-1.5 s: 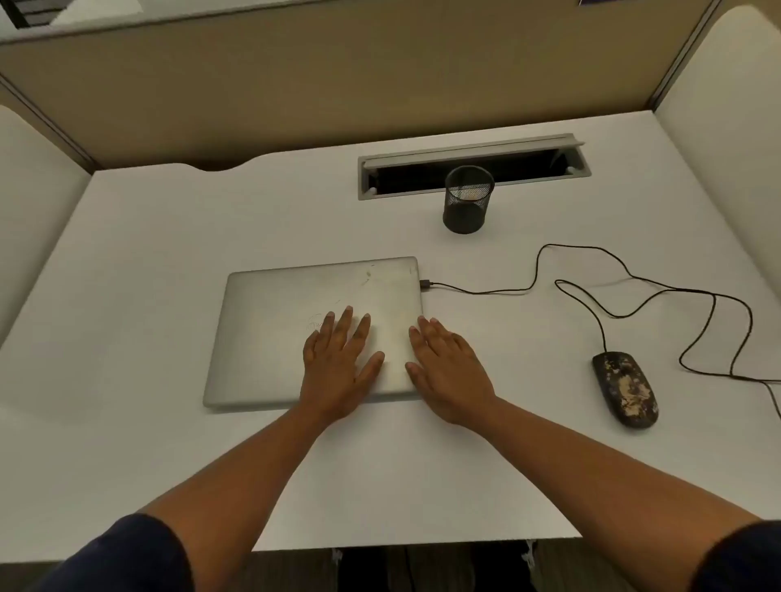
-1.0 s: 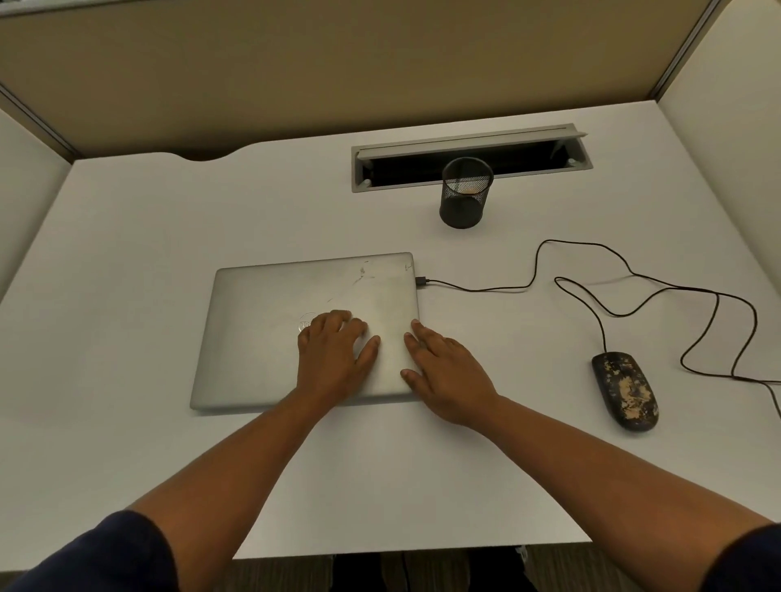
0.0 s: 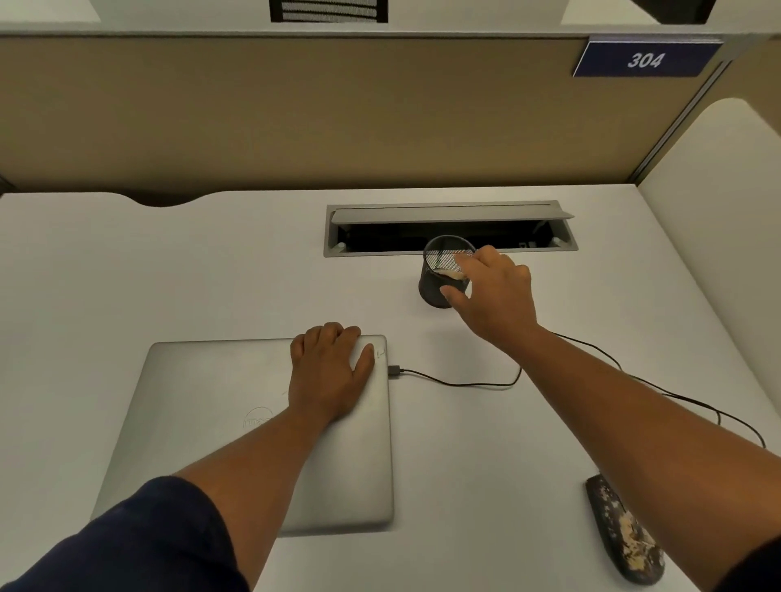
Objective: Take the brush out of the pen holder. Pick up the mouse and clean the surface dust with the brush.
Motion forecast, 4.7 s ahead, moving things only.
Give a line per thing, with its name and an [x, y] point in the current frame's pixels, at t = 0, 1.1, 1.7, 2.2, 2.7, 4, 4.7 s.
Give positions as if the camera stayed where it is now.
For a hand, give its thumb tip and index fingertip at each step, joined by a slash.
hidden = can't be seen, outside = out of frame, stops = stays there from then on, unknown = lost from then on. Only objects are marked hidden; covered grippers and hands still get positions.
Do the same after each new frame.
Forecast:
small wooden-handled brush: [453, 273] [572, 320] [735, 498] [753, 551] [762, 572] outside outside
black wired mouse: [624, 531] [624, 531] [624, 531] [624, 531] [629, 529] outside outside
left hand: [363, 349]/[352, 340] [367, 351]/[352, 334] outside/[588, 438] outside/[619, 453] outside/[616, 453] outside outside
right hand: [448, 286]/[462, 264] [612, 325]/[609, 325] [761, 512]/[761, 503] [776, 563]/[779, 560] outside outside outside

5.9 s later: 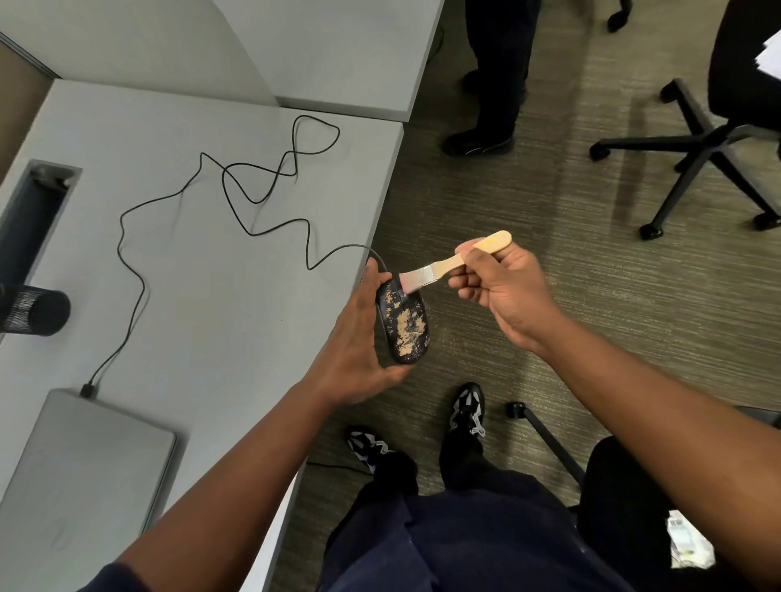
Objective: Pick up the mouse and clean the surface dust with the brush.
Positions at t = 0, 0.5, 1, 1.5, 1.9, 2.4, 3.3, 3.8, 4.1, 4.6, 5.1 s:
small wooden-handled brush: [456, 260] [456, 254] [453, 253] [460, 257] [434, 268] [451, 260] [430, 270] [450, 260] [443, 280] [435, 270] [459, 284]
black wired mouse: [404, 321] [400, 320] [403, 320] [402, 324] [407, 328] [404, 331] [404, 328] [399, 317] [396, 312] [398, 311] [389, 304]
left hand: [412, 362]/[367, 256] [412, 361]/[359, 254] [413, 364]/[364, 254] [414, 369]/[365, 258] [419, 369]/[366, 256] [418, 371]/[362, 259] [417, 369]/[361, 257] [414, 360]/[358, 249] [413, 356]/[351, 248] [415, 354]/[357, 244] [410, 350]/[348, 242]
right hand: [464, 252]/[456, 254] [464, 248]/[456, 246] [462, 248]/[455, 246] [465, 252]/[457, 249] [441, 260]/[435, 259] [456, 250]/[452, 253] [436, 256]/[430, 267] [453, 251]/[445, 254] [444, 272]/[436, 273] [445, 264]/[436, 265] [466, 277]/[460, 277]

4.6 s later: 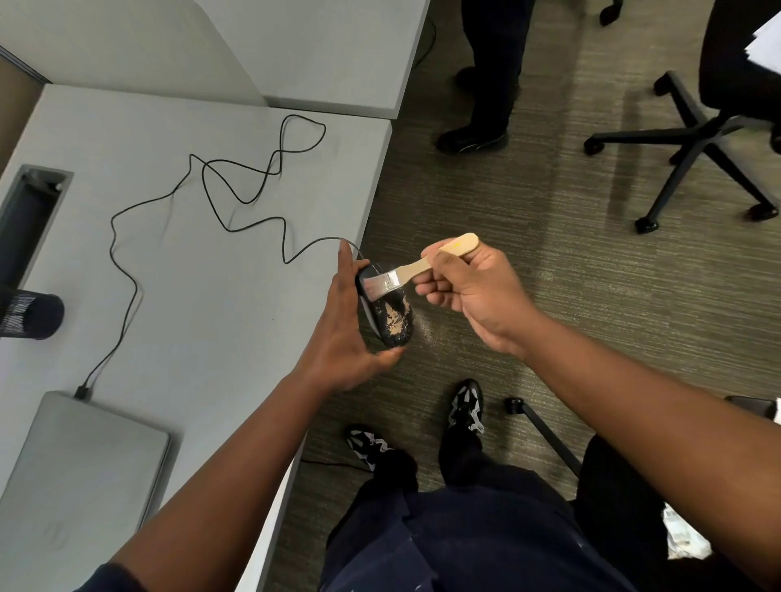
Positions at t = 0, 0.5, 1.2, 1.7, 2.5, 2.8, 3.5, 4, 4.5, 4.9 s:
small wooden-handled brush: [421, 265] [446, 279] [448, 263] [450, 269] [416, 263] [422, 280] [441, 278] [425, 300] [444, 311] [421, 290]
left hand: [404, 349]/[343, 240] [400, 346]/[334, 238] [403, 349]/[344, 240] [409, 348]/[345, 238] [403, 347]/[339, 236] [403, 341]/[329, 233] [404, 340]/[334, 232] [407, 347]/[343, 237] stops
right hand: [431, 259]/[423, 260] [453, 272]/[447, 272] [459, 255]/[449, 258] [462, 261]/[453, 262] [425, 253]/[419, 258] [427, 267]/[423, 270] [446, 273]/[440, 273] [433, 295]/[423, 293] [449, 314]/[439, 314] [427, 283]/[420, 284]

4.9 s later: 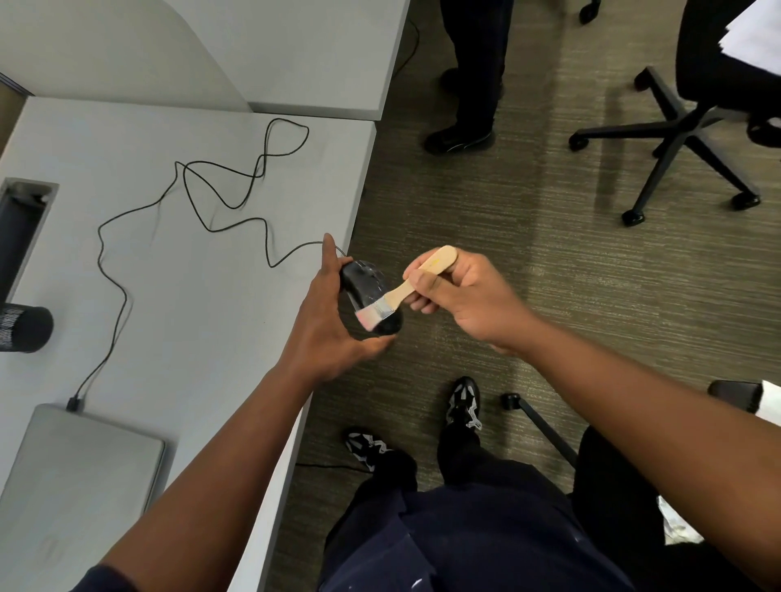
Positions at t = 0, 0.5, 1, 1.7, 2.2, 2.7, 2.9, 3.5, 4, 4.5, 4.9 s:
small wooden-handled brush: [408, 287] [434, 293] [413, 264] [452, 263] [444, 260] [423, 287] [428, 261] [430, 262] [431, 276] [437, 276] [441, 276]
black wired mouse: [370, 297] [367, 297] [382, 296] [370, 294] [373, 300] [375, 302] [376, 303] [378, 305] [382, 306] stops
left hand: [397, 341]/[330, 234] [398, 342]/[330, 236] [403, 343]/[346, 238] [396, 342]/[335, 244] [396, 350]/[344, 249] [398, 351]/[348, 250] [397, 352]/[347, 247] [397, 352]/[346, 250] [398, 356]/[356, 258] [400, 359]/[366, 263] [401, 360]/[369, 264]
right hand: [414, 280]/[407, 280] [438, 287]/[432, 291] [423, 254]/[415, 258] [459, 251]/[451, 255] [448, 249]/[442, 251] [426, 271]/[425, 284] [428, 253]/[424, 265] [433, 251]/[427, 262] [431, 261]/[427, 274] [434, 262]/[428, 271] [441, 263]/[436, 273]

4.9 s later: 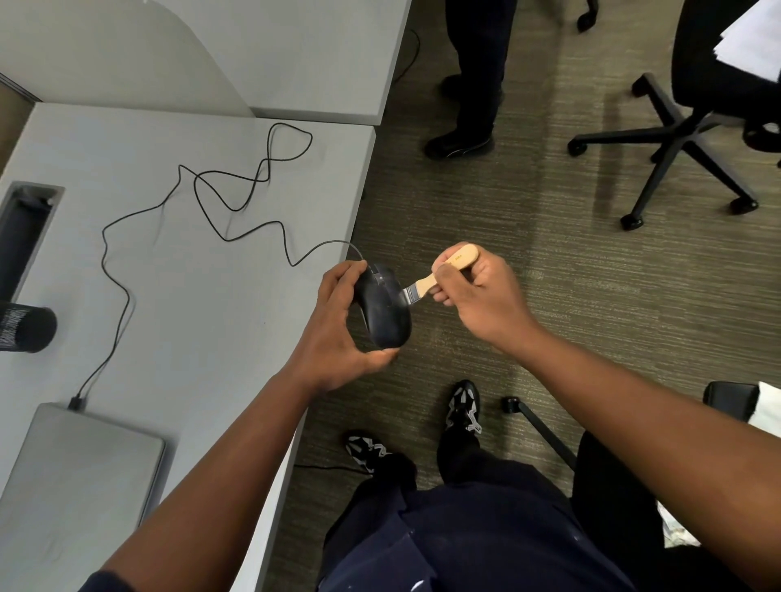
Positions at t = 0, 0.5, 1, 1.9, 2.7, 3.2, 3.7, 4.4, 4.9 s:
small wooden-handled brush: [438, 276] [443, 274] [442, 272] [421, 253] [431, 262] [441, 247] [421, 250] [443, 233] [411, 261]
black wired mouse: [382, 306] [385, 306] [383, 303] [378, 296] [370, 289] [375, 294] [386, 309] [390, 311] [389, 318]
left hand: [399, 358]/[367, 264] [403, 360]/[363, 260] [394, 354]/[359, 264] [392, 346]/[348, 250] [390, 338]/[341, 247] [391, 343]/[346, 245] [397, 358]/[349, 242] [404, 360]/[354, 242] [396, 369]/[358, 242]
right hand: [437, 262]/[433, 273] [442, 263]/[436, 271] [442, 261]/[434, 272] [428, 257]/[415, 251] [437, 263]/[427, 260] [443, 232]/[437, 238] [419, 231]/[417, 246] [443, 224]/[436, 227] [405, 264]/[406, 267]

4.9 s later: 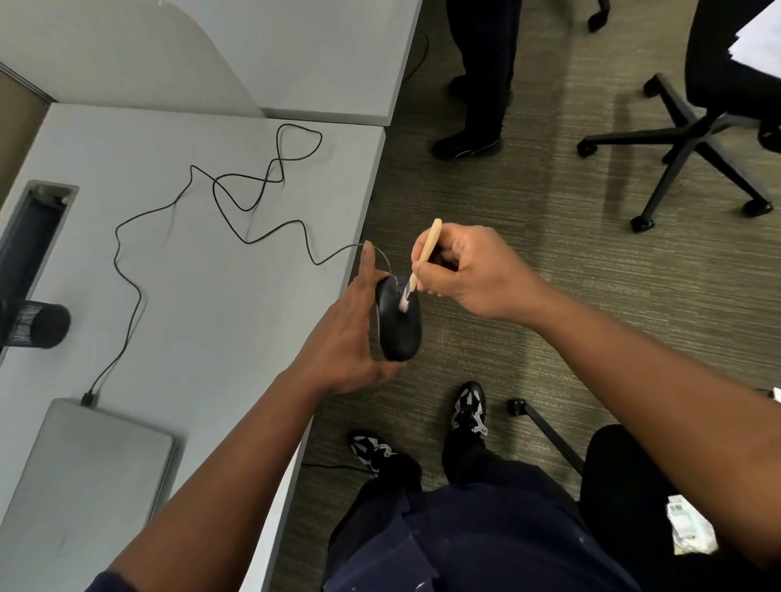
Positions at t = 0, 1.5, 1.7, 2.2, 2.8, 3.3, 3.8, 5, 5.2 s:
small wooden-handled brush: [421, 262] [417, 282] [437, 266] [431, 263] [451, 239] [443, 234] [439, 236] [456, 231] [450, 240]
black wired mouse: [398, 319] [405, 330] [402, 327] [401, 327] [406, 320] [413, 325] [412, 324] [405, 312] [406, 311]
right hand: [415, 266]/[416, 268] [416, 293]/[416, 274] [435, 275]/[434, 263] [426, 265]/[428, 263] [446, 226]/[445, 232] [436, 219]/[441, 225] [429, 227]/[436, 229] [443, 229]/[443, 231] [441, 239]/[440, 243]

